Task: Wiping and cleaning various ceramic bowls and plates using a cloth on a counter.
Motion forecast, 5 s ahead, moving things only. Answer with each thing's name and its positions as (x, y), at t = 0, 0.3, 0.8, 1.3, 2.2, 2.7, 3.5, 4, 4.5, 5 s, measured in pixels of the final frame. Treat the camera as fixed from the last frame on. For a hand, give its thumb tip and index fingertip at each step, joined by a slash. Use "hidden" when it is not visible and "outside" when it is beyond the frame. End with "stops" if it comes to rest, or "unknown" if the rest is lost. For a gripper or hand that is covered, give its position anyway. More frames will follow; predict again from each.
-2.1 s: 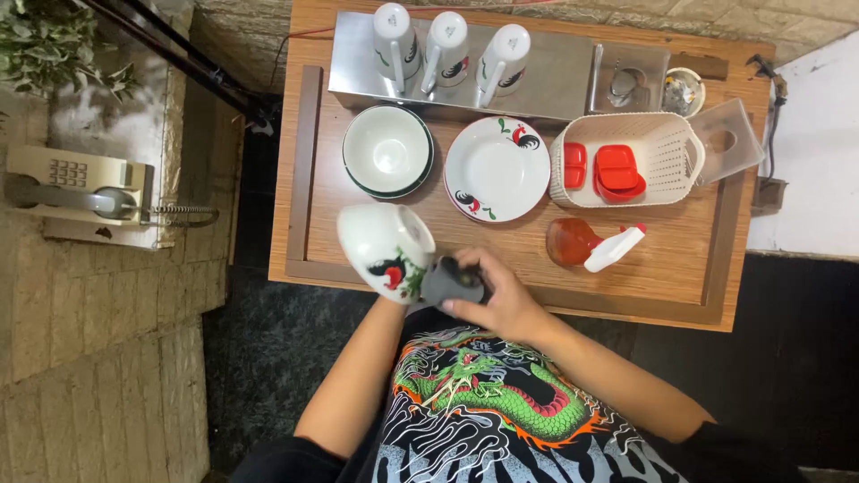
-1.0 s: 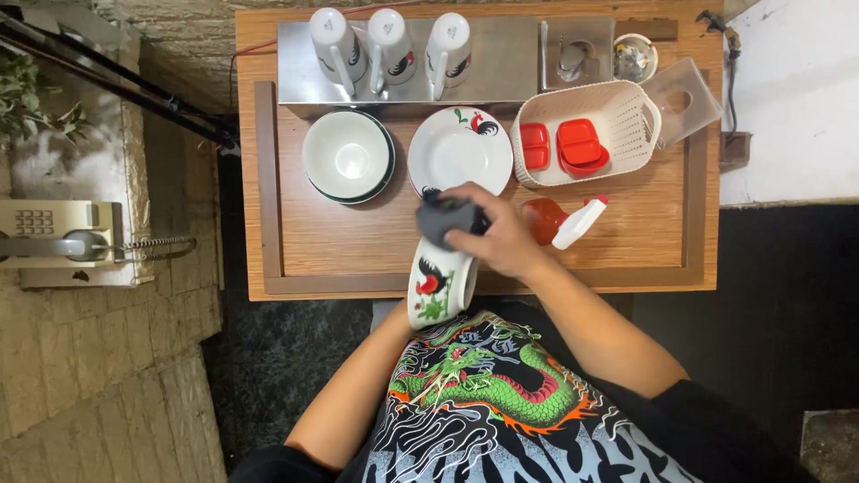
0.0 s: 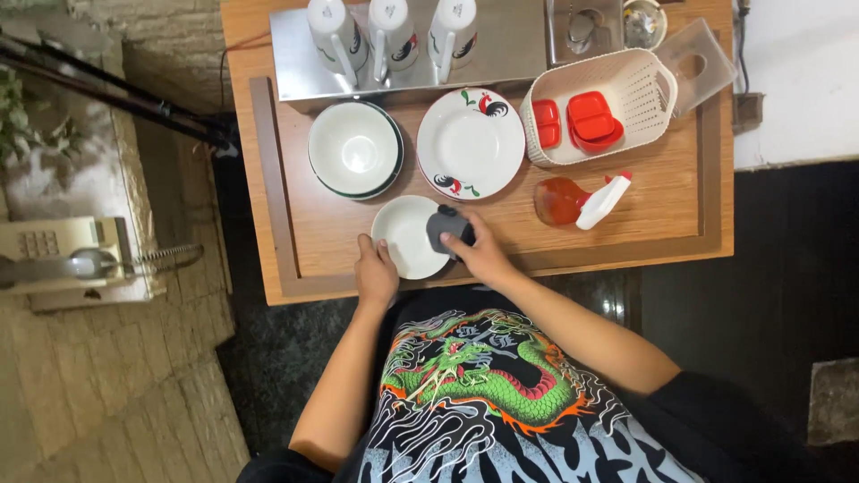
white rooster bowl: (412, 237) (420, 231) (418, 219) (414, 211) stops
white rooster bowl: (353, 148) (353, 148) (353, 148) (353, 134) (349, 138) (332, 214) (329, 204) (316, 190) (321, 200) (313, 197)
dark gray cloth: (450, 229) (449, 229) (444, 210) (407, 155) (391, 168) (375, 219) (318, 227) (342, 233) (330, 204) (317, 216)
left hand: (382, 239)/(374, 242) (391, 226)/(383, 225) (360, 198)/(354, 202) (331, 151)/(328, 147) (332, 152)/(322, 143) (304, 176)/(344, 173) (289, 177)/(340, 163) (276, 170)/(326, 155) (282, 176)/(334, 162) (277, 170)/(332, 151)
right hand: (445, 234)/(451, 215) (439, 236)/(450, 218) (454, 197)/(440, 190) (416, 142)/(407, 136) (396, 161)/(402, 144) (381, 209)/(387, 199) (316, 246)/(331, 215) (338, 263)/(337, 228) (345, 216)/(328, 184) (311, 223)/(338, 177)

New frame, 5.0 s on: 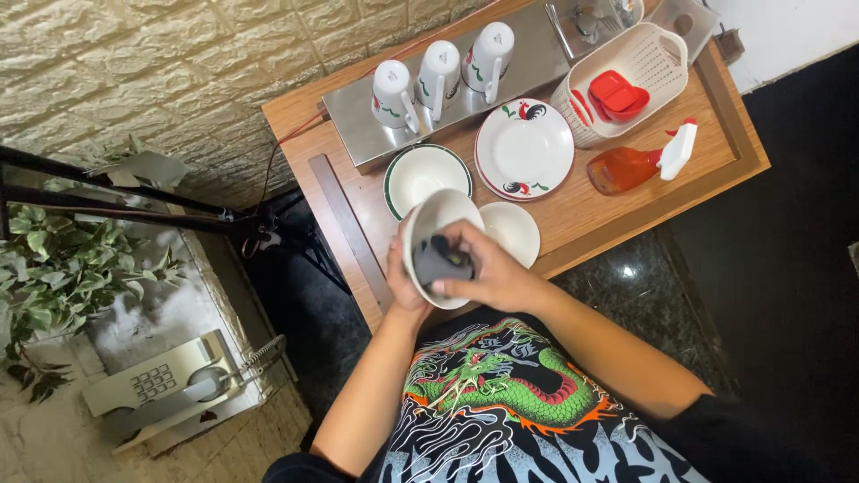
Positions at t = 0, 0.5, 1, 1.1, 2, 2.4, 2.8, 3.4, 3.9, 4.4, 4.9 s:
white rooster bowl: (442, 248) (424, 249) (419, 257) (421, 259) (489, 252) (540, 233) (607, 225) (564, 238) (477, 252) (422, 258) (430, 254)
dark gray cloth: (442, 264) (432, 260) (434, 258) (433, 261) (514, 248) (567, 231) (628, 203) (608, 260) (489, 273) (463, 291) (436, 282)
left hand: (391, 236)/(423, 204) (371, 239)/(414, 220) (365, 248)/(403, 224) (367, 248)/(406, 226) (435, 230)/(471, 214) (496, 224)/(521, 198) (600, 236)/(567, 190) (515, 234)/(544, 208) (439, 255)/(455, 215) (375, 250)/(411, 226) (383, 247)/(415, 218)
right hand: (441, 272)/(446, 225) (439, 297)/(433, 247) (470, 284)/(455, 246) (469, 282)/(455, 247) (548, 254)/(531, 236) (566, 260)/(568, 202) (624, 221)/(605, 197) (618, 284)/(604, 243) (491, 291)/(489, 255) (470, 314)/(459, 286) (449, 296)/(440, 263)

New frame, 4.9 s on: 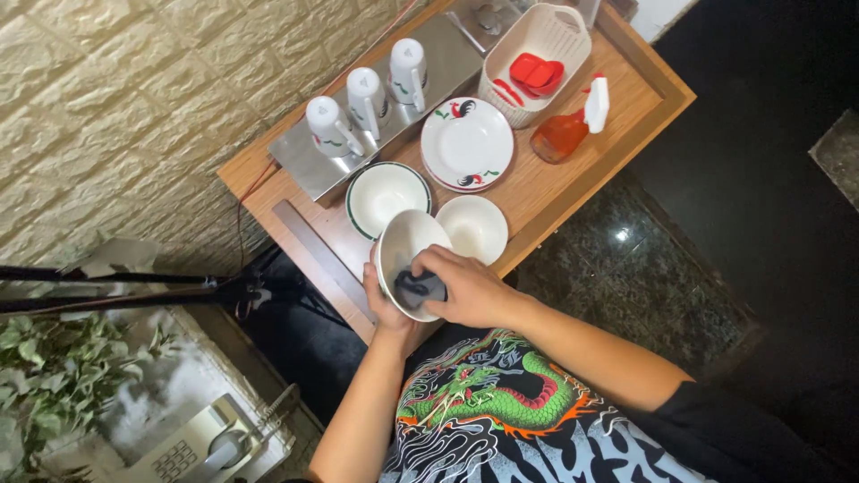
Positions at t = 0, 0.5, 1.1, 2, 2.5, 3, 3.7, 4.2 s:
white rooster bowl: (412, 264) (389, 263) (389, 279) (400, 285) (402, 279) (426, 342) (403, 318) (357, 287)
dark gray cloth: (420, 288) (430, 284) (405, 293) (450, 234) (454, 238) (394, 281) (388, 250) (393, 329)
left hand: (364, 267)/(391, 234) (337, 268)/(371, 234) (350, 285)/(363, 247) (345, 283)/(378, 251) (373, 262)/(378, 256) (398, 286)/(397, 278) (394, 257)/(388, 256) (384, 279)/(397, 269)
right hand: (436, 299)/(420, 270) (436, 310)/(421, 277) (406, 314)/(397, 276) (461, 229)/(441, 212) (465, 236)/(465, 206) (407, 297)/(386, 255) (395, 286)/(376, 250) (404, 334)/(379, 304)

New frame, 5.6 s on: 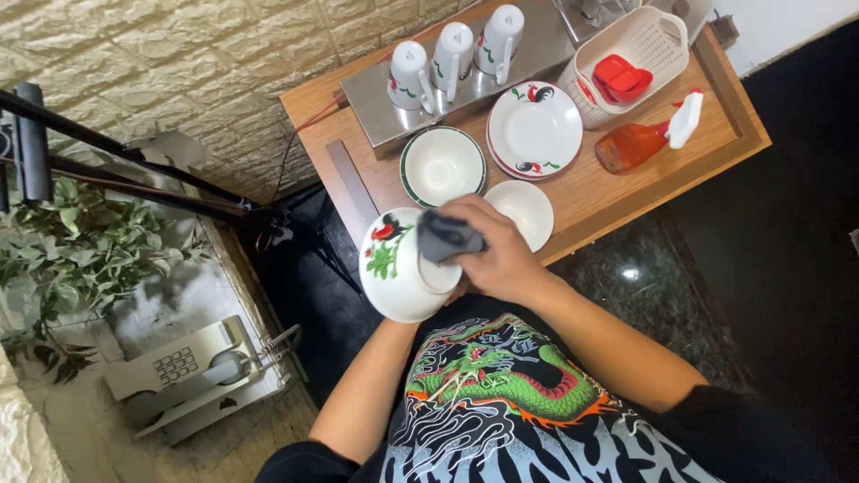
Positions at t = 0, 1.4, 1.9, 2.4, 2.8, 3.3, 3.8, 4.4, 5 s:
white rooster bowl: (409, 264) (357, 259) (423, 262) (384, 289) (375, 267) (412, 275) (403, 265) (435, 284) (476, 227)
dark gray cloth: (448, 236) (440, 251) (412, 310) (434, 218) (417, 301) (407, 257) (454, 204) (452, 210) (532, 239)
left hand: (460, 267)/(453, 249) (420, 246)/(424, 224) (458, 266)/(454, 239) (437, 255)/(434, 233) (402, 254)/(412, 236) (456, 254)/(438, 223) (396, 242)/(414, 222) (427, 258)/(431, 237) (507, 223)/(498, 203)
right hand: (458, 257)/(444, 215) (439, 278)/(433, 250) (432, 314)/(397, 298) (425, 246)/(420, 218) (428, 322)/(410, 283) (413, 276)/(404, 230) (442, 233)/(444, 195) (440, 232)/(439, 215) (523, 275)/(531, 226)

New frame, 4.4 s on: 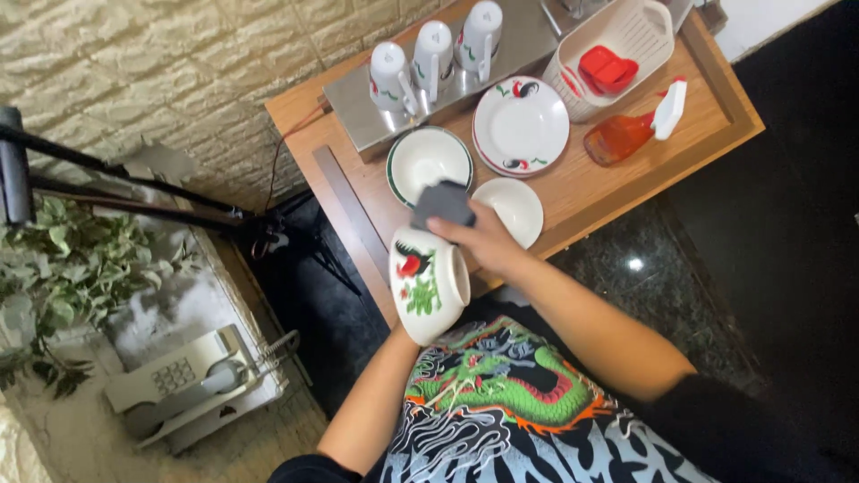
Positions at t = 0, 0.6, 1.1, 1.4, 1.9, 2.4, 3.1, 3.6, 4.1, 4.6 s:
white rooster bowl: (428, 282) (468, 223) (588, 186) (563, 221) (563, 193) (546, 184) (579, 195) (578, 191) (588, 191) (591, 173)
dark gray cloth: (442, 207) (524, 235) (646, 128) (631, 127) (581, 208) (623, 205) (591, 206) (628, 206) (596, 206) (637, 201)
left hand: (419, 256)/(423, 234) (500, 218)/(491, 197) (535, 181)/(539, 174) (522, 207)/(536, 190) (529, 203)/(538, 173) (507, 194)/(522, 165) (564, 196)/(540, 171) (544, 189)/(546, 162) (594, 194)/(550, 163) (563, 170)/(562, 153)
right hand: (430, 230)/(429, 213) (515, 272)/(523, 221) (642, 132)/(606, 139) (624, 138)/(607, 130) (595, 221)/(579, 180) (635, 224)/(607, 193) (595, 225)/(576, 199) (631, 226)/(611, 195) (598, 225)/(580, 200) (641, 220)/(620, 183)

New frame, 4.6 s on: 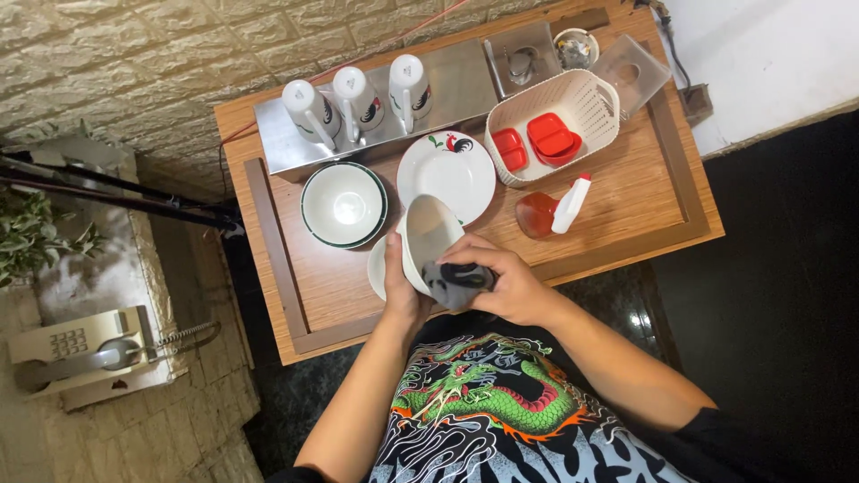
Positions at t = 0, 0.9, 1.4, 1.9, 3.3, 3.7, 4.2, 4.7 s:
white rooster bowl: (432, 244) (400, 248) (350, 270) (326, 263) (327, 294) (320, 285) (312, 290) (320, 293)
dark gray cloth: (456, 282) (427, 273) (345, 274) (317, 287) (323, 282) (311, 311) (315, 320) (303, 306)
left hand: (392, 239)/(415, 218) (378, 249)/(382, 214) (301, 254)/(345, 235) (280, 259)/(320, 227) (272, 264)/(323, 251) (272, 259)/(326, 253) (281, 273)/(318, 248) (281, 268)/(325, 249)
right hand: (459, 300)/(441, 261) (429, 288)/(419, 260) (359, 287)/(341, 247) (314, 294)/(327, 264) (336, 309)/(310, 268) (316, 345)/(287, 313) (329, 333)/(320, 301) (292, 335)/(296, 295)

